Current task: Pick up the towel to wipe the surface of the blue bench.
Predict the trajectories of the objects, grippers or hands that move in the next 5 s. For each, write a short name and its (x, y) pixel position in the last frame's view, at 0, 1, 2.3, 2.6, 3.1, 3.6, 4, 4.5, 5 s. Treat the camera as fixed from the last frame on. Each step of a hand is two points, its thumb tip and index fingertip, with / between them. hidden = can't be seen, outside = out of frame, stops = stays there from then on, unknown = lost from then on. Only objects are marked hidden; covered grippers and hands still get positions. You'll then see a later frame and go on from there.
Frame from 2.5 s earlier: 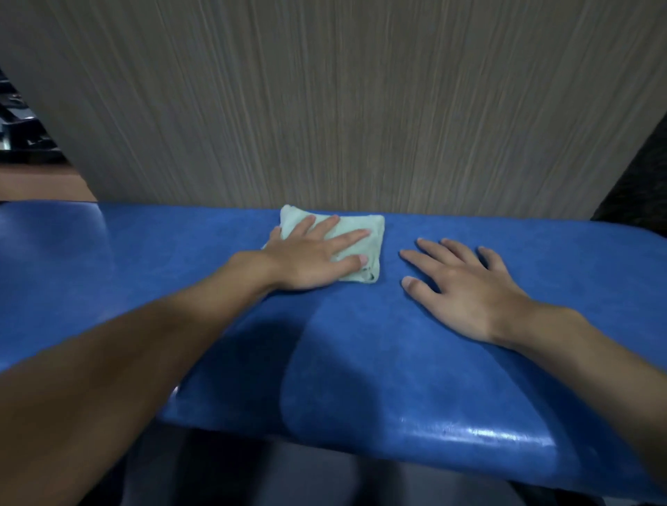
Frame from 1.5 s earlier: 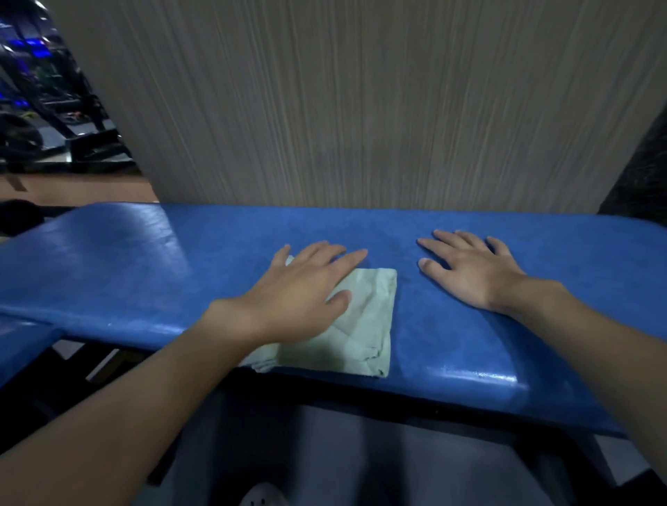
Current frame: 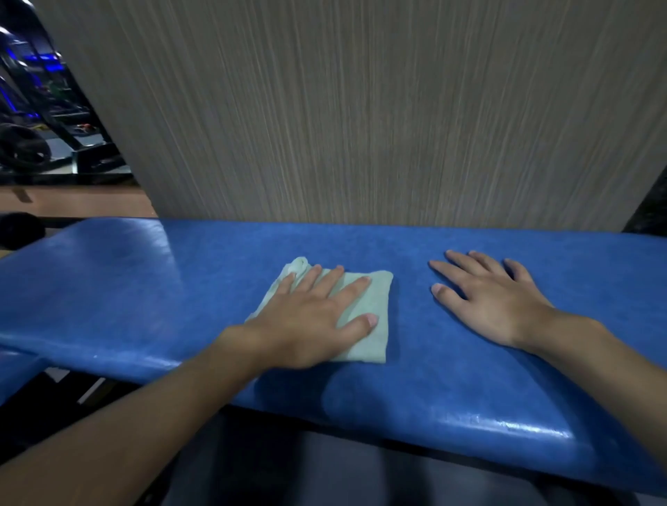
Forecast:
light green folded towel: (328, 311) (315, 340) (289, 341) (317, 260) (309, 275) (298, 295) (322, 236) (260, 345) (316, 247)
left hand: (373, 318)/(365, 276) (356, 351)/(370, 301) (330, 352)/(347, 299) (344, 262)/(352, 242) (337, 281)/(350, 256) (328, 305)/(345, 272) (346, 237)/(352, 224) (295, 363)/(319, 311) (341, 251)/(348, 230)
right hand: (436, 281)/(431, 258) (413, 273)/(410, 255) (382, 273)/(383, 249) (372, 284)/(375, 260) (372, 283)/(374, 259) (373, 282)/(375, 259) (373, 281)/(375, 259) (370, 284)/(373, 262) (362, 279)/(363, 256)

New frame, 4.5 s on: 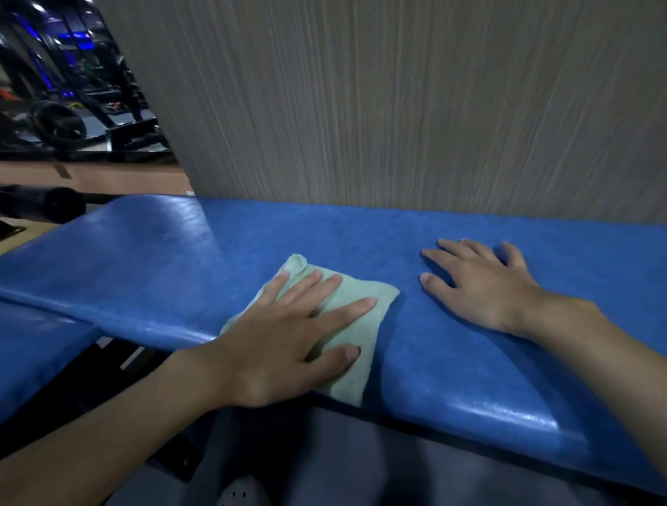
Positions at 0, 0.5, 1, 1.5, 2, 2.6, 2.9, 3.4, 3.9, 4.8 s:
light green folded towel: (316, 329) (359, 230) (329, 280) (325, 253) (331, 236) (293, 287) (330, 221) (294, 280) (310, 248) (256, 304)
left hand: (354, 349)/(374, 297) (385, 236)/(392, 215) (358, 295)/(377, 260) (351, 261)/(367, 235) (357, 242)/(368, 221) (324, 298)/(346, 259) (354, 226)/(362, 209) (324, 292)/(346, 260) (331, 256)/(349, 232) (287, 318)/(313, 278)
right hand: (422, 272)/(422, 249) (413, 266)/(411, 242) (414, 267)/(412, 244) (384, 254)/(386, 230) (385, 255)/(386, 233) (376, 256)/(382, 236) (374, 258)/(379, 235) (373, 259)/(380, 236) (369, 254)/(374, 231) (358, 247)/(362, 228)

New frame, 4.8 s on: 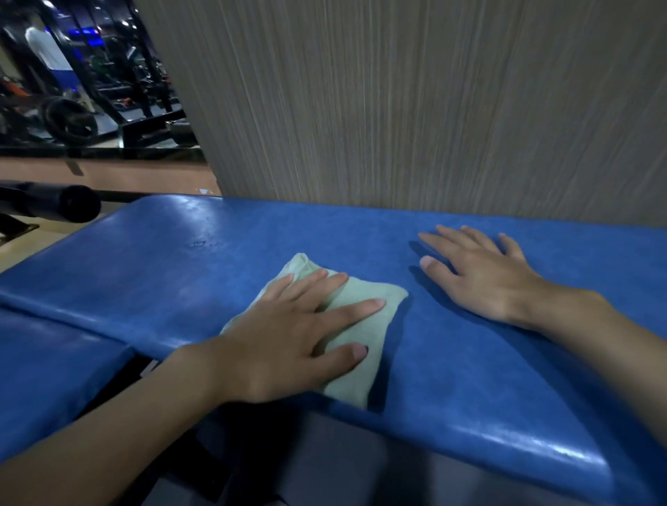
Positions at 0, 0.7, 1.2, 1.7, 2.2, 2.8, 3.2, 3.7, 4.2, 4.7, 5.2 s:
light green folded towel: (321, 330) (342, 249) (312, 297) (340, 221) (274, 327) (328, 218) (283, 294) (277, 285) (314, 224) (251, 306) (307, 214)
left hand: (363, 348)/(384, 298) (369, 257)/(383, 233) (347, 310)/(367, 272) (363, 226)/(372, 209) (303, 345)/(331, 300) (352, 220)/(359, 205) (309, 307)/(334, 273) (315, 292)/(325, 255) (342, 230)/(347, 211) (291, 319)/(308, 275) (332, 216)/(335, 200)
right hand: (423, 259)/(419, 235) (419, 266)/(415, 240) (405, 262)/(405, 237) (407, 263)/(404, 237) (396, 255)/(400, 230) (374, 260)/(374, 236) (372, 262)/(375, 239) (364, 259)/(369, 237) (364, 259)/(368, 235) (355, 250)/(357, 227) (348, 254)/(350, 232)

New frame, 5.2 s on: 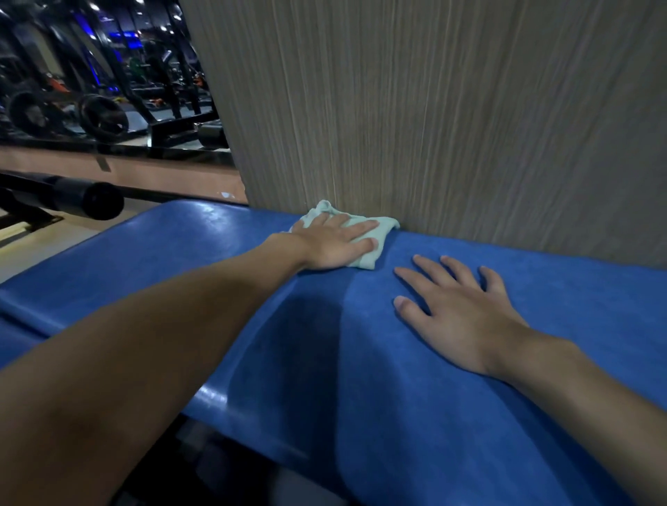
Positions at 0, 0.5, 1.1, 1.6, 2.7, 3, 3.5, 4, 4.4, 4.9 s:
light green folded towel: (344, 236) (279, 348) (335, 235) (263, 341) (260, 315) (261, 307) (297, 239) (210, 330) (292, 229) (192, 314)
left hand: (374, 241)/(375, 222) (321, 373)/(348, 312) (366, 242)/(368, 223) (303, 364)/(331, 307) (301, 331)/(322, 288) (303, 320)/(318, 276) (327, 246)/(333, 225) (252, 346)/(279, 291) (320, 233)/(325, 215) (229, 333)/(261, 285)
right hand: (398, 293)/(396, 263) (398, 296)/(398, 266) (395, 290)/(397, 258) (396, 290)/(398, 262) (380, 291)/(387, 260) (365, 282)/(372, 254) (357, 284)/(367, 254) (337, 272)/(347, 247) stops

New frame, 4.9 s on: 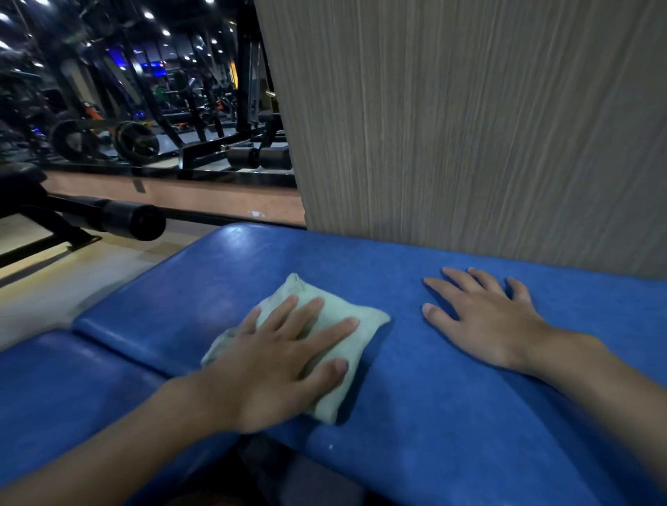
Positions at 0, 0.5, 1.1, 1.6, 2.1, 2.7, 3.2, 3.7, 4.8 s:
light green folded towel: (300, 345) (337, 261) (265, 343) (318, 262) (280, 308) (310, 263) (269, 301) (279, 278) (254, 276)
left hand: (347, 367)/(360, 315) (368, 267)/(371, 245) (307, 359)/(325, 314) (349, 265)/(352, 244) (315, 319)/(330, 285) (340, 268)/(344, 246) (305, 310)/(319, 281) (312, 284)/(322, 258) (286, 281)/(298, 259)
right hand: (424, 302)/(426, 276) (402, 299)/(402, 272) (402, 302)/(402, 278) (377, 298)/(378, 271) (375, 299)/(378, 273) (362, 290)/(367, 266) (361, 292)/(364, 268) (332, 288)/(343, 259) (313, 287)/(325, 257)

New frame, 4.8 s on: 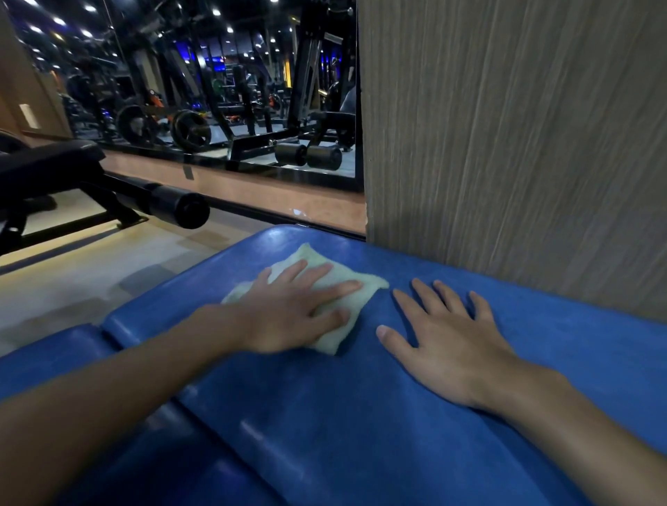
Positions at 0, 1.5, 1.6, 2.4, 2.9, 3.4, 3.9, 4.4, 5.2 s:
light green folded towel: (308, 297) (316, 263) (287, 288) (312, 242) (191, 339) (301, 238) (211, 295) (267, 256) (352, 263)
left hand: (348, 310)/(362, 281) (342, 271)/(351, 251) (319, 297)/(332, 271) (340, 249)/(344, 233) (221, 355)/(256, 312) (329, 235)/(333, 223) (247, 302)/(263, 277) (299, 251)/(300, 233) (386, 268)/(389, 248)
right hand: (382, 324)/(394, 282) (381, 325)/(393, 284) (381, 324)/(393, 283) (358, 319)/(363, 280) (359, 320)/(363, 281) (359, 319)/(363, 280) (359, 317)/(363, 281) (395, 316)/(397, 282) (526, 340)/(517, 303)

